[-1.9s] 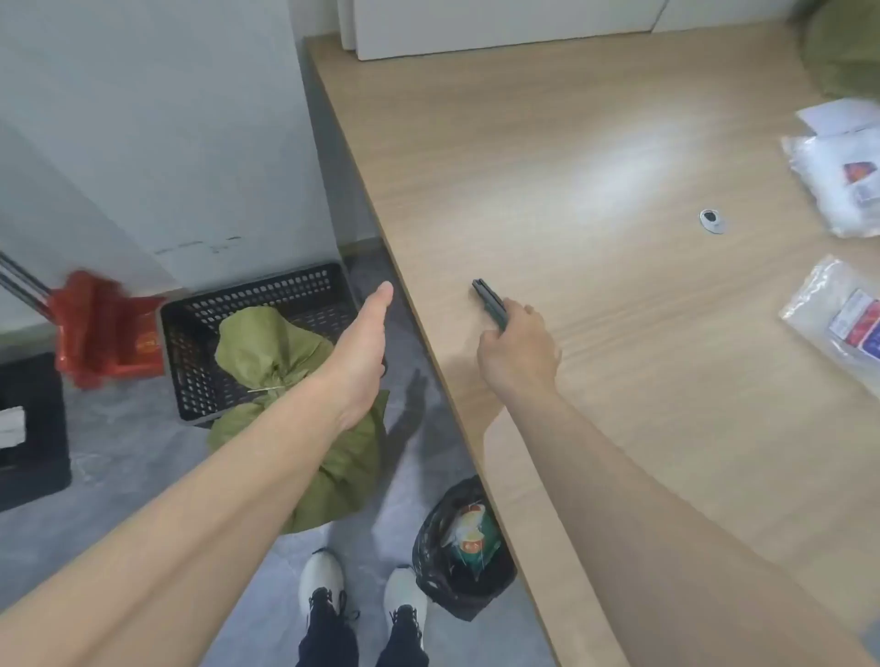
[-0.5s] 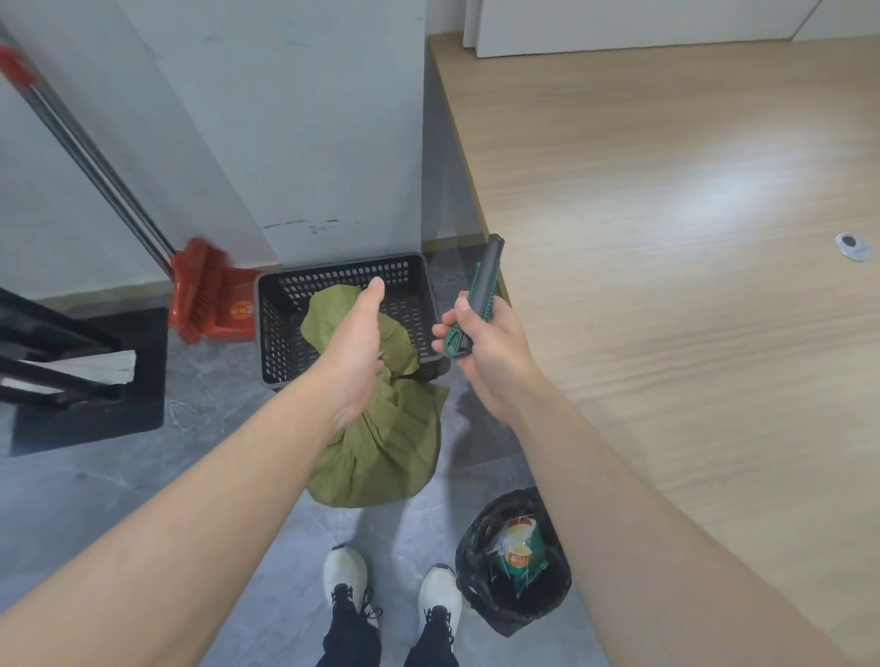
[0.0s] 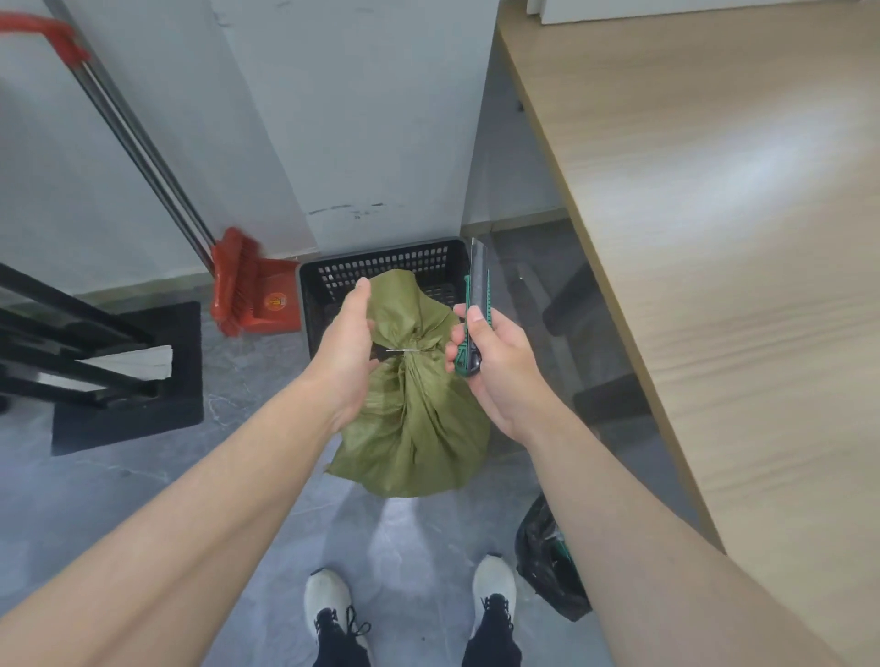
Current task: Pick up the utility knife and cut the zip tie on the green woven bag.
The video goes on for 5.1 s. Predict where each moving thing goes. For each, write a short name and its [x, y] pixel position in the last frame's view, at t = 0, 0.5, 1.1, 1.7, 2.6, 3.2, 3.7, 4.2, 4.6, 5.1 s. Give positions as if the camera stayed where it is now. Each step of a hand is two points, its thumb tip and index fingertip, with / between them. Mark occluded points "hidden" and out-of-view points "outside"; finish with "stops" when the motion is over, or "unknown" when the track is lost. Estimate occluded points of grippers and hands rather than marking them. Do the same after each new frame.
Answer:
green and black utility knife: [474, 308] [450, 341] [450, 363] [436, 383] [443, 390] [444, 391] [442, 389] [443, 389] stops
white zip tie: [403, 349] [403, 349] [403, 349] [414, 365] [420, 360] [422, 362] [422, 363] [417, 362] [420, 360] [429, 362]
left hand: [366, 280]/[397, 296] [361, 313]/[375, 318] [401, 365]/[404, 354] [410, 365]/[409, 368] [411, 360]/[412, 360] [414, 360]/[414, 363] [415, 363]/[415, 366] [417, 368]/[421, 350] [424, 371]/[414, 363] [429, 376]/[418, 377]
right hand: [470, 311]/[454, 313] [447, 341]/[434, 347] [449, 362]/[444, 368] [432, 387]/[443, 382] [436, 395]/[446, 384] [437, 396]/[445, 386] [436, 393]/[448, 384] [440, 395]/[453, 381] stops

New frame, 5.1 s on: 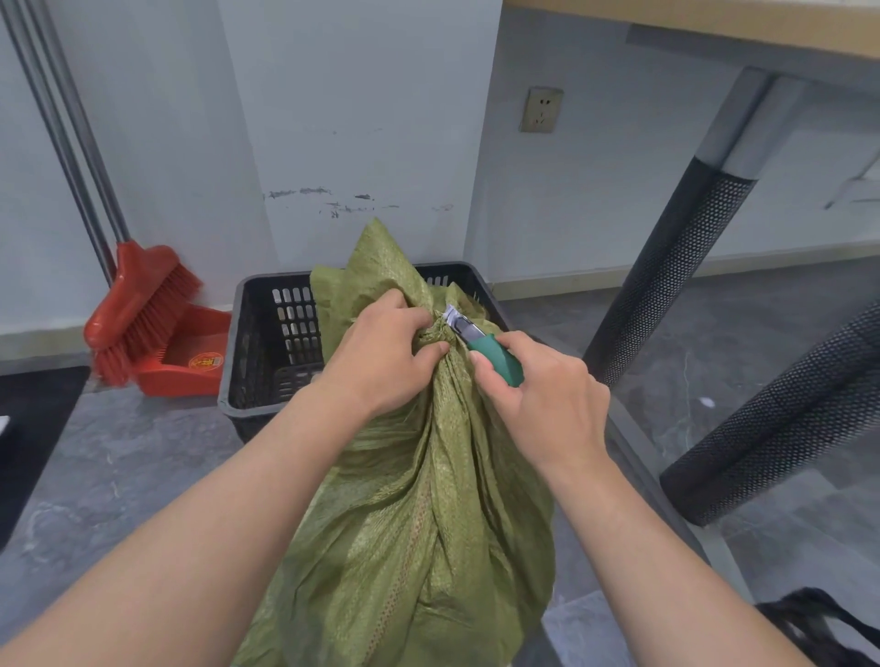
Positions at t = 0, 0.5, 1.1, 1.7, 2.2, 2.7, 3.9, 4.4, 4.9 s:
green and black utility knife: [488, 348] [487, 346] [528, 326] [518, 323] [495, 323] [485, 323] [546, 310] [552, 339] [575, 389]
white zip tie: [447, 316] [447, 314] [438, 342] [435, 324] [381, 337] [377, 332] [410, 240] [438, 261] [473, 286]
left hand: [449, 341]/[427, 347] [436, 335]/[411, 358] [460, 350]/[411, 363] [427, 326]/[429, 316] [349, 335]/[396, 293] [351, 329]/[367, 332] [379, 242]/[407, 233] unknown
right hand: [477, 349]/[495, 339] [474, 343]/[493, 338] [524, 318]/[532, 325] [508, 312]/[515, 326] [490, 313]/[493, 328] [475, 315]/[480, 333] [523, 328]/[521, 307] [556, 335]/[545, 329] [567, 410]/[567, 403]

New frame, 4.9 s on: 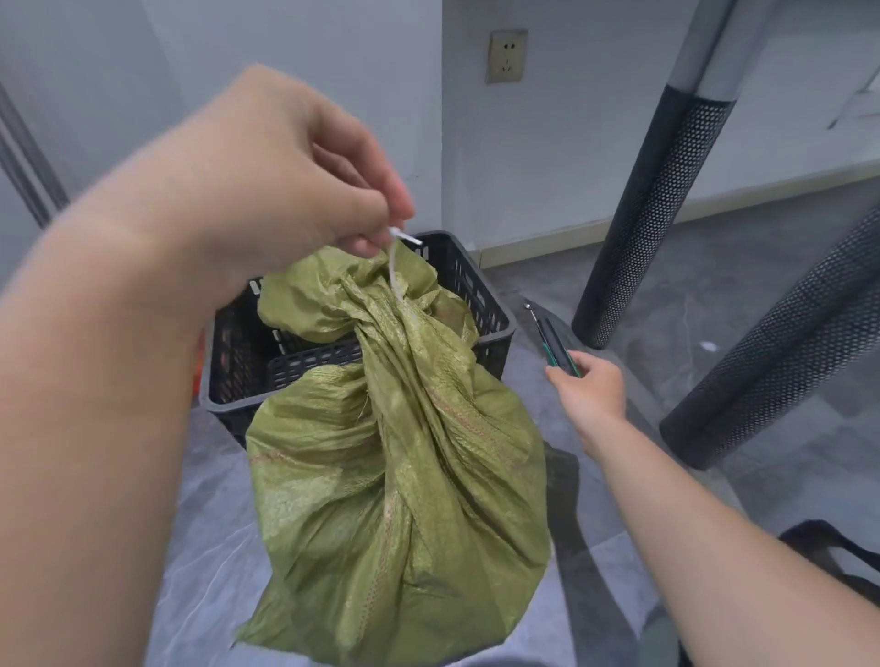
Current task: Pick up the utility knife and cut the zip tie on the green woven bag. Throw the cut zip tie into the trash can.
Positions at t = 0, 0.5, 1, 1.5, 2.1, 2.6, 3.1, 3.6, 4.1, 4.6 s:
green and black utility knife: [555, 348] [556, 449] [549, 490] [551, 506] [552, 514] stops
white zip tie: [397, 248] [499, 341] hidden hidden [571, 424] [661, 484] outside outside hidden hidden
left hand: [378, 238]/[406, 224] [484, 331]/[498, 325] [546, 395]/[569, 399] [565, 416]/[589, 414] [553, 420]/[566, 416] [658, 482]/[660, 460] outside outside outside outside/[800, 643]
right hand: [550, 370]/[550, 363] [545, 466]/[555, 472] [542, 511]/[551, 507] [553, 528]/[557, 522] [571, 439]/[549, 445] [654, 502]/[659, 486] outside outside outside outside

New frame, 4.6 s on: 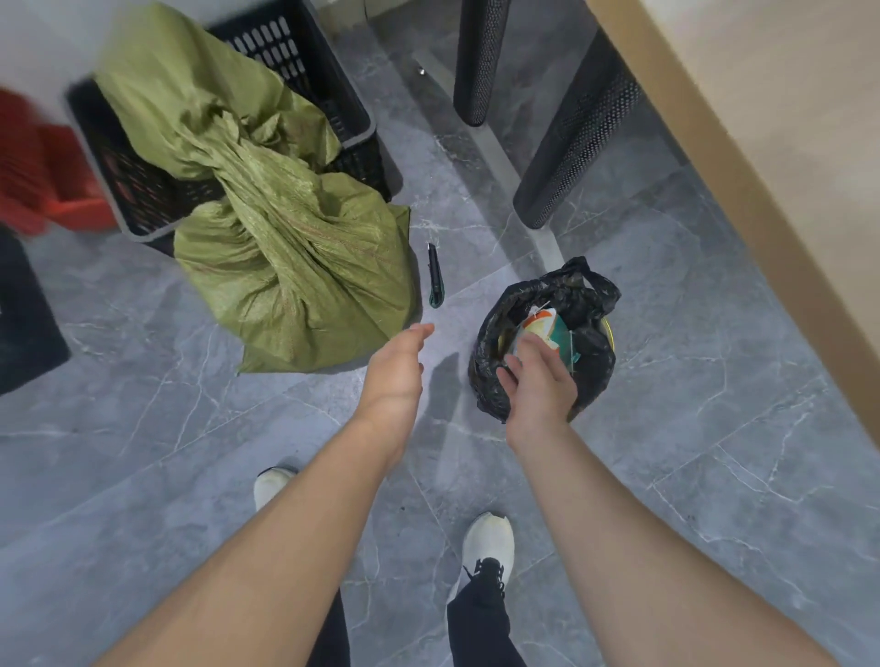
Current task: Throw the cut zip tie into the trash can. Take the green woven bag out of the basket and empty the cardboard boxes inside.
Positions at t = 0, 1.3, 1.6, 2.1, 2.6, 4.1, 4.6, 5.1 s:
green woven bag: [268, 220] [259, 196] [252, 195] [215, 197] [143, 106] [206, 131] [196, 84] [196, 83]
left hand: [421, 327]/[432, 322] [295, 261]/[226, 225] [252, 252]/[260, 249] [131, 158]/[95, 107] outside/[27, 8] [85, 3]/[74, 71] outside/[30, 79] [63, 133]/[60, 117]
right hand: [519, 342]/[523, 338] [297, 237]/[309, 226] [294, 230]/[295, 225] [215, 145]/[184, 53] outside outside/[215, 10] outside [272, 85]/[320, 43]

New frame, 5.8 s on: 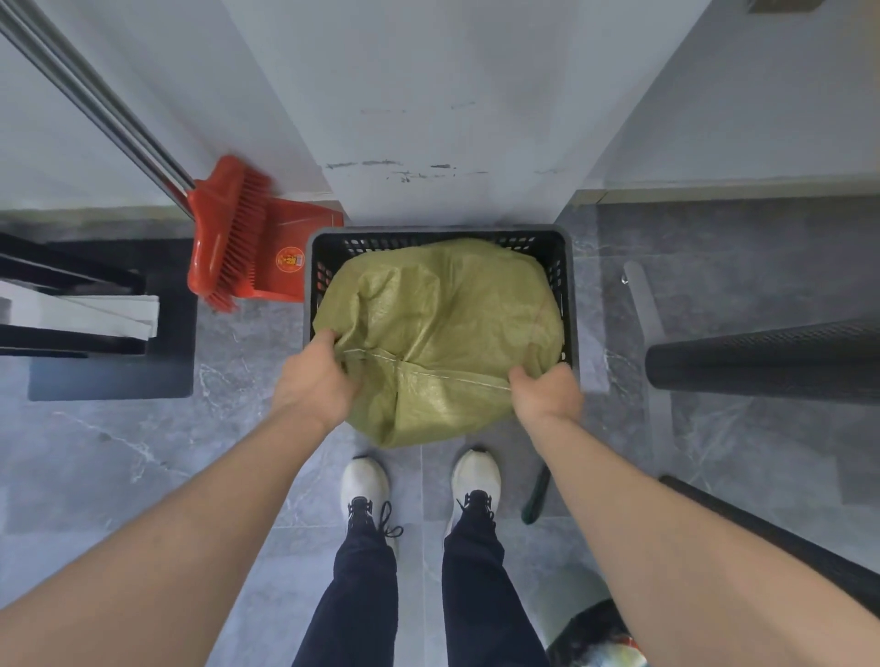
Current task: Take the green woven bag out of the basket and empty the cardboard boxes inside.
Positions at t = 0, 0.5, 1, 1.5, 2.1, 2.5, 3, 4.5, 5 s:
green woven bag: [440, 337] [419, 364] [384, 399] [410, 385] [407, 422] [398, 448] [354, 504] hidden hidden
left hand: [347, 358]/[347, 340] [277, 348]/[319, 341] [246, 349]/[274, 337] [91, 264]/[125, 211] outside/[94, 134] outside unknown
right hand: [520, 368]/[541, 378] [549, 377]/[541, 372] [515, 331]/[545, 306] [660, 259]/[667, 230] [720, 227]/[735, 247] [807, 145]/[877, 148] unknown

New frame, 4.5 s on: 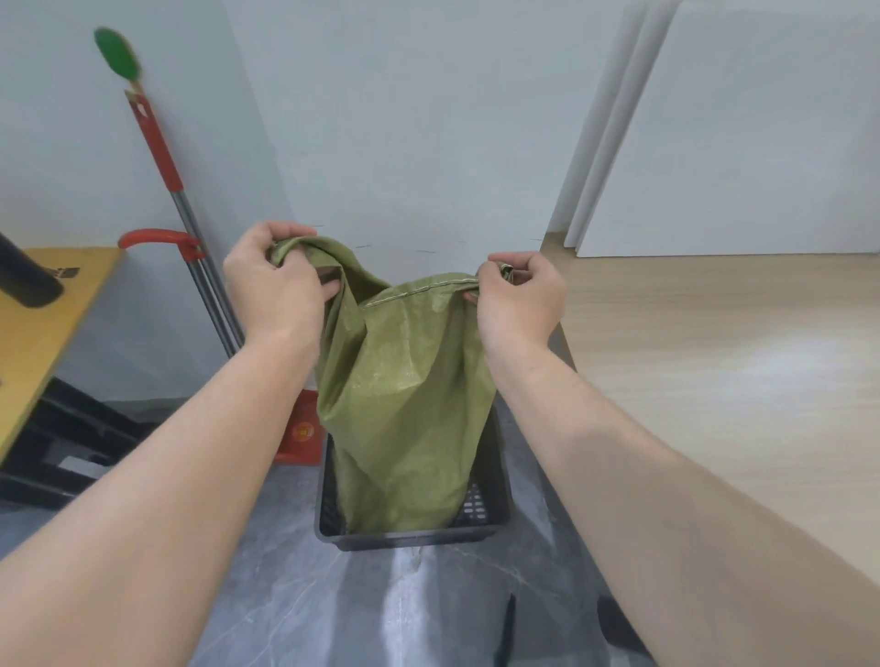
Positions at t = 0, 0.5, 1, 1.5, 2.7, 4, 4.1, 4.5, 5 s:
green woven bag: [406, 399] [399, 346] [393, 319] [384, 281] [365, 465] [317, 430] [321, 432] [375, 426] [270, 464]
left hand: [291, 261]/[316, 238] [263, 172]/[289, 141] [206, 76]/[215, 38] outside outside outside outside outside outside
right hand: [494, 272]/[492, 259] [495, 171]/[497, 155] [536, 76]/[537, 47] outside unknown

